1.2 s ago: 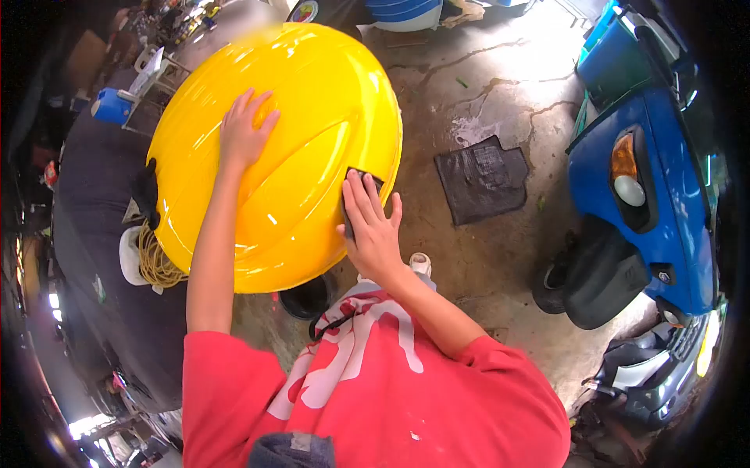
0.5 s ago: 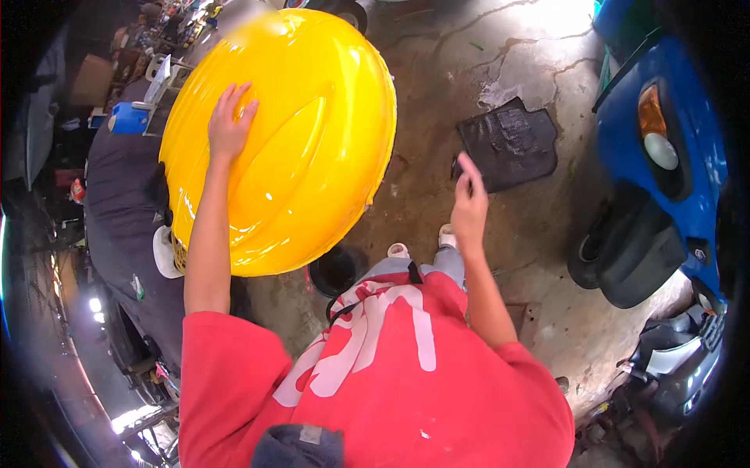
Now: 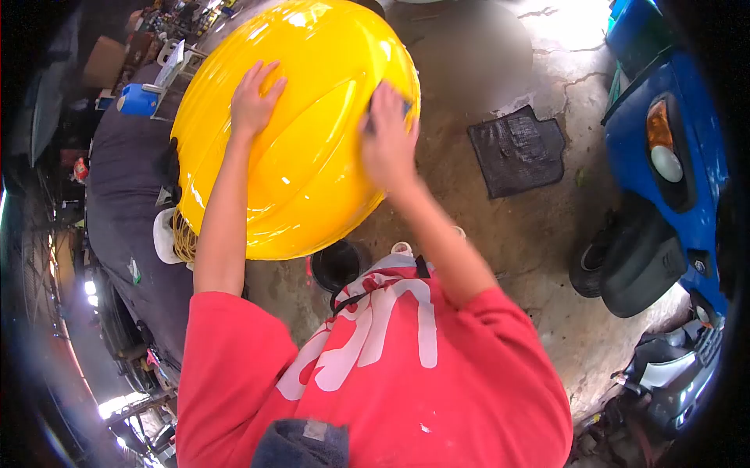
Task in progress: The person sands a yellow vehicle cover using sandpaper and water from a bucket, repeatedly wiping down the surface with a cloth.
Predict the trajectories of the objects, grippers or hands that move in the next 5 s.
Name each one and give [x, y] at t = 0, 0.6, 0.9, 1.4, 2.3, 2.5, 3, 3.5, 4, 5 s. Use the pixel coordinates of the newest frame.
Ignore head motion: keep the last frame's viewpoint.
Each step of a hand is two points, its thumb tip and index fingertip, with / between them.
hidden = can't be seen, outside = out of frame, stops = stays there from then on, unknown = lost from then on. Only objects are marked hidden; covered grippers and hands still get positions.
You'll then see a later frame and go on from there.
dark sandpaper piece: [384, 117] [452, 136] [298, 259] [337, 213] [283, 232] [299, 232] [370, 166] [385, 212] [396, 291] [248, 248]
left hand: [283, 81]/[275, 64] [287, 78]/[278, 59] [291, 76]/[281, 55] [294, 74]/[283, 56] [286, 76]/[279, 65] [291, 74]/[284, 61] [290, 69]/[282, 49] [282, 105]/[281, 81] [293, 258]/[275, 238] [212, 178]/[209, 153]
right hand: [363, 123]/[382, 88] [453, 135]/[459, 118] [307, 254]/[283, 228] [330, 215]/[341, 193] [278, 247]/[273, 219] [293, 247]/[290, 219] [354, 175]/[371, 146] [379, 231]/[388, 204] [398, 296]/[404, 285] [245, 254]/[242, 238]

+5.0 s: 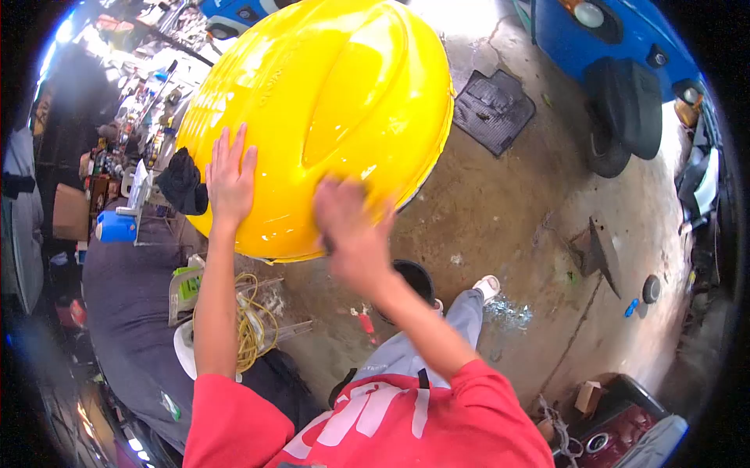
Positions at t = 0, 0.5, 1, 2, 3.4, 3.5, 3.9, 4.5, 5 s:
dark sandpaper piece: [336, 211] [415, 122] [432, 96] [275, 239] [416, 104] [435, 56] [433, 54] [407, 129] [449, 109]
right hand: [330, 232]/[327, 189] [396, 143]/[415, 104] [414, 113]/[432, 79] [274, 258]/[263, 218] [395, 123]/[410, 78] [414, 81]/[424, 51] [426, 66]/[427, 34] [395, 155]/[400, 102] [450, 89]/[451, 68]

